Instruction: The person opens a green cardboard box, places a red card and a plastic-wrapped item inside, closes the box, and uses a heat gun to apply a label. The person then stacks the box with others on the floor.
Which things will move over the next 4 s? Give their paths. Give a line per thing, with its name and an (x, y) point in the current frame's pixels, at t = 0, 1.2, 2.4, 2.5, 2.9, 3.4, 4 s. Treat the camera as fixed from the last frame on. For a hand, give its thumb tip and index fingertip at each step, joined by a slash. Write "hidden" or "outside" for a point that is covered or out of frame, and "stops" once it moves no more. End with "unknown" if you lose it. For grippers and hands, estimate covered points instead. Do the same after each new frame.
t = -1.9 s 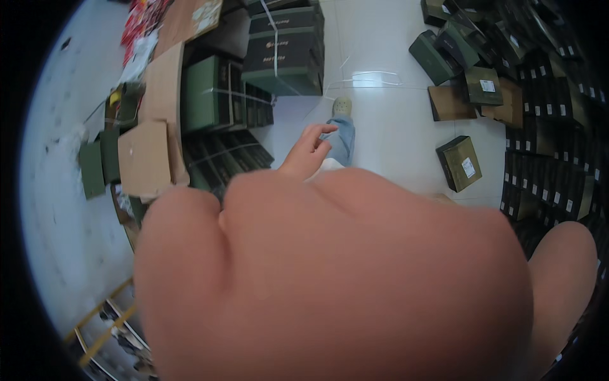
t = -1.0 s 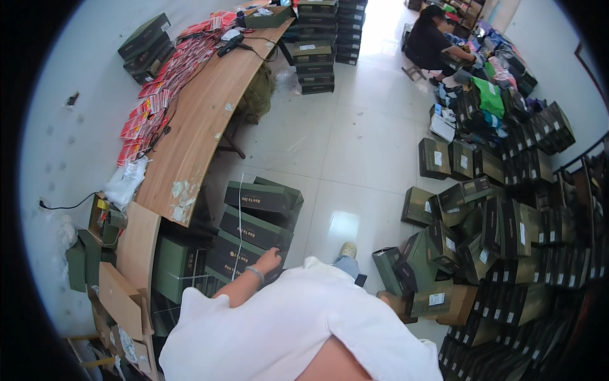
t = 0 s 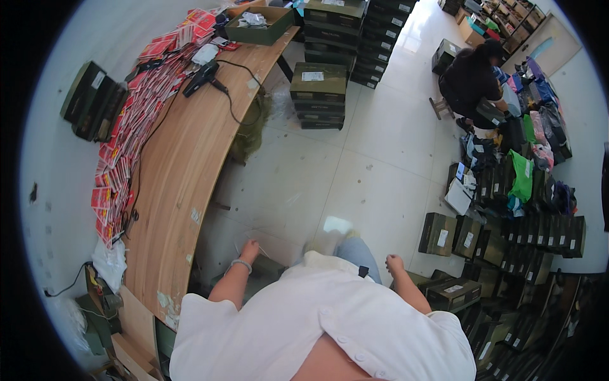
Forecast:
green shoe box with white shipping label: (319, 82) (319, 77) (308, 47) (293, 51) (219, 105) (170, 155) (165, 137)
left hand: (256, 242)/(256, 239) (292, 95)/(281, 99) (276, 107)/(270, 104) (260, 119)/(253, 118) (211, 171)/(216, 177) (174, 199)/(186, 210) (199, 166)/(218, 167)
right hand: (387, 258)/(386, 258) (345, 97)/(351, 109) (360, 75)/(357, 73) (348, 77)/(342, 70) (258, 89)/(255, 90) (194, 129)/(204, 134) (195, 114)/(200, 115)

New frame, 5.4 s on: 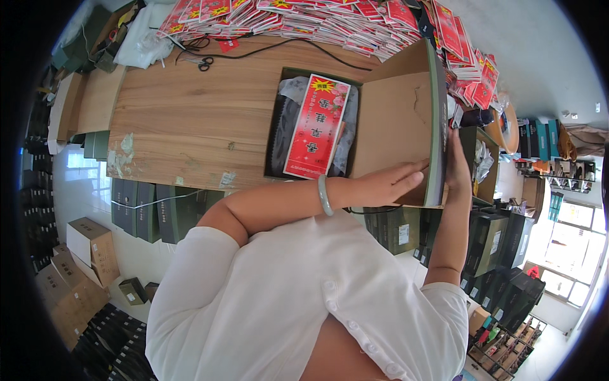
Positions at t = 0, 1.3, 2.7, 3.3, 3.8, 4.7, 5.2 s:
green shoe box with white shipping label: (357, 129) (357, 132) (359, 133) (357, 132) (357, 126) (353, 131) (334, 113)
left hand: (421, 179)/(429, 162) (411, 130)/(414, 113) (411, 140)/(417, 121) (409, 139)/(413, 124) (412, 125)/(409, 119) (270, 142)/(262, 143) (252, 162)/(253, 165)
right hand: (456, 129)/(435, 122) (450, 119)/(432, 111) (456, 107)/(435, 107) (451, 111)/(433, 112) (451, 104)/(432, 105) (446, 163)/(441, 163) (399, 160)/(413, 144)

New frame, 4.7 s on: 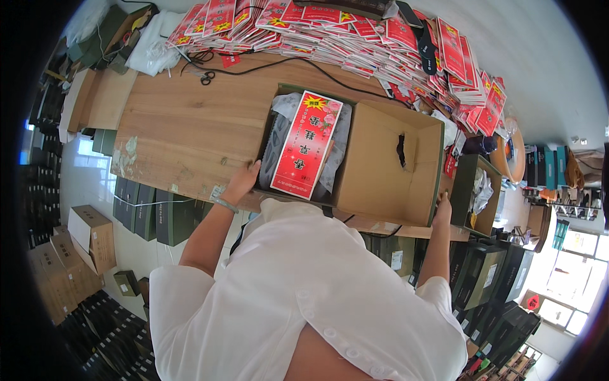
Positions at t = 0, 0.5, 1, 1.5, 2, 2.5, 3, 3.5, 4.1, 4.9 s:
green shoe box with white shipping label: (347, 154) (325, 136) (328, 134) (358, 125) (334, 142) (346, 143) (338, 149) (328, 146) stops
plain green shoe box: (202, 215) (202, 215) (202, 215) (202, 215) (192, 211) (185, 219) (167, 274) (120, 171) (213, 140) (195, 128)
left hand: (259, 161)/(254, 160) (241, 179)/(243, 181) (293, 207)/(282, 199) (196, 225)/(199, 227) (187, 231)/(166, 219) (182, 242)/(165, 227) (149, 279)/(152, 280) (124, 219)/(96, 199) (151, 161)/(148, 151) (142, 136)/(157, 134)
right hand: (443, 192)/(438, 191) (386, 188)/(402, 173) (341, 176)/(367, 162) (370, 177)/(395, 165) (286, 195)/(296, 175) (298, 191)/(309, 184) (301, 208)/(305, 207) (267, 191)/(273, 170) (257, 163)/(258, 175) (240, 144)/(236, 150)

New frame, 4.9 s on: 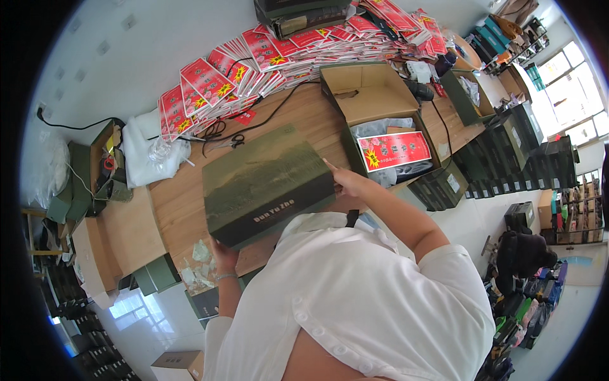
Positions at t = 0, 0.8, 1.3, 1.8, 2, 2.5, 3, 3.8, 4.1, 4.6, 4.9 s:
green shoe box with white shipping label: (381, 129) (373, 125) (368, 131) (376, 126) stops
plain green shoe box: (266, 186) (238, 166) (242, 163) (253, 160) stops
red printed card: (394, 150) (394, 150) (394, 150) (401, 143) (399, 153) (402, 150) (361, 83) stops
white patterned wrapping paper: (376, 129) (376, 129) (376, 129) (376, 129) (376, 129) (376, 129) (372, 145) (374, 88) (391, 60) (284, 136) (263, 170)
left hand: (209, 233)/(222, 222) (227, 244)/(217, 242) (274, 221)/(254, 218) (370, 177)/(365, 171) (384, 180)/(373, 177) (389, 177)/(377, 189) (387, 185)/(375, 180) (416, 60)/(412, 71) outside/(363, 13) (175, 229)/(179, 216) (198, 260)/(192, 251)
right hand: (324, 166)/(318, 176) (334, 97)/(339, 89) (335, 110)/(338, 107) (395, 154)/(389, 132) (393, 149)/(385, 129) (397, 162)/(392, 144) (389, 134)/(387, 115) (391, 123)/(390, 111) (431, 41)/(427, 31) (381, 72)/(369, 65) (305, 71)/(301, 69)

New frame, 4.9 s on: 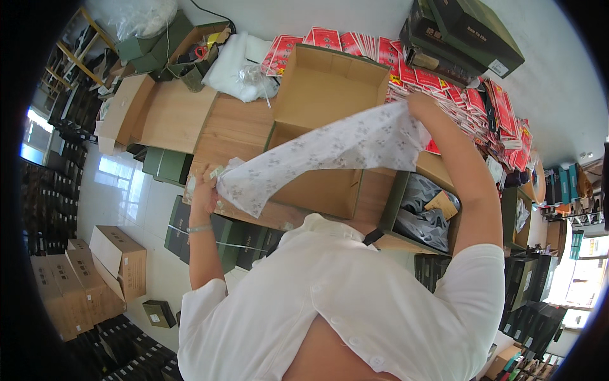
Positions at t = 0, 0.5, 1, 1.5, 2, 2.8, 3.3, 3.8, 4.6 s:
white patterned wrapping paper: (324, 152) (305, 119) (329, 120) (335, 134) (343, 126) (332, 98) (324, 102) (319, 128) (313, 134)
left hand: (215, 178)/(216, 168) (247, 204)/(241, 203) (302, 205)/(297, 200) (304, 202)/(304, 181) (322, 194)/(331, 176) (284, 55)/(283, 52) (257, 137)/(266, 132) (260, 182)/(267, 180) (266, 186)/(271, 183)
right hand: (411, 103)/(408, 99) (385, 51)/(381, 26) (355, 157)/(369, 151) (351, 186)/(331, 186) (362, 184)/(343, 180) (382, 77)/(378, 77) (364, 148)/(360, 130) (324, 188)/(344, 167) (311, 202)/(323, 181)

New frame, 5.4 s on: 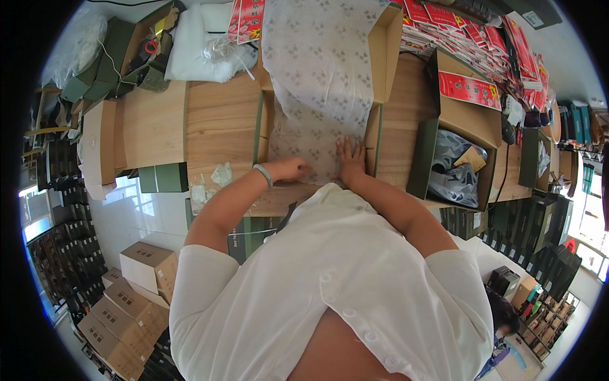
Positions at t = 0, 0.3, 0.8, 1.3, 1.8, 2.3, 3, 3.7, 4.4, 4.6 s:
gray sneaker with tag: (453, 186) (453, 186) (453, 186) (449, 185) (444, 181) (462, 180) (505, 181) (333, 166) stops
left hand: (301, 176)/(310, 164) (299, 146)/(293, 126) (288, 119)/(269, 110) (266, 164)/(261, 149) (284, 171)/(276, 157) (300, 178)/(294, 167) (301, 175)/(295, 161) (276, 190)/(257, 176) (283, 181)/(267, 167) (281, 182)/(266, 164)
right hand: (334, 177)/(338, 142) (335, 153)/(343, 132) (332, 136)/(346, 116) (439, 196)/(458, 174) (437, 195)/(443, 166) (464, 197)/(474, 171) (521, 199)/(519, 177) (310, 183)/(294, 154) stops

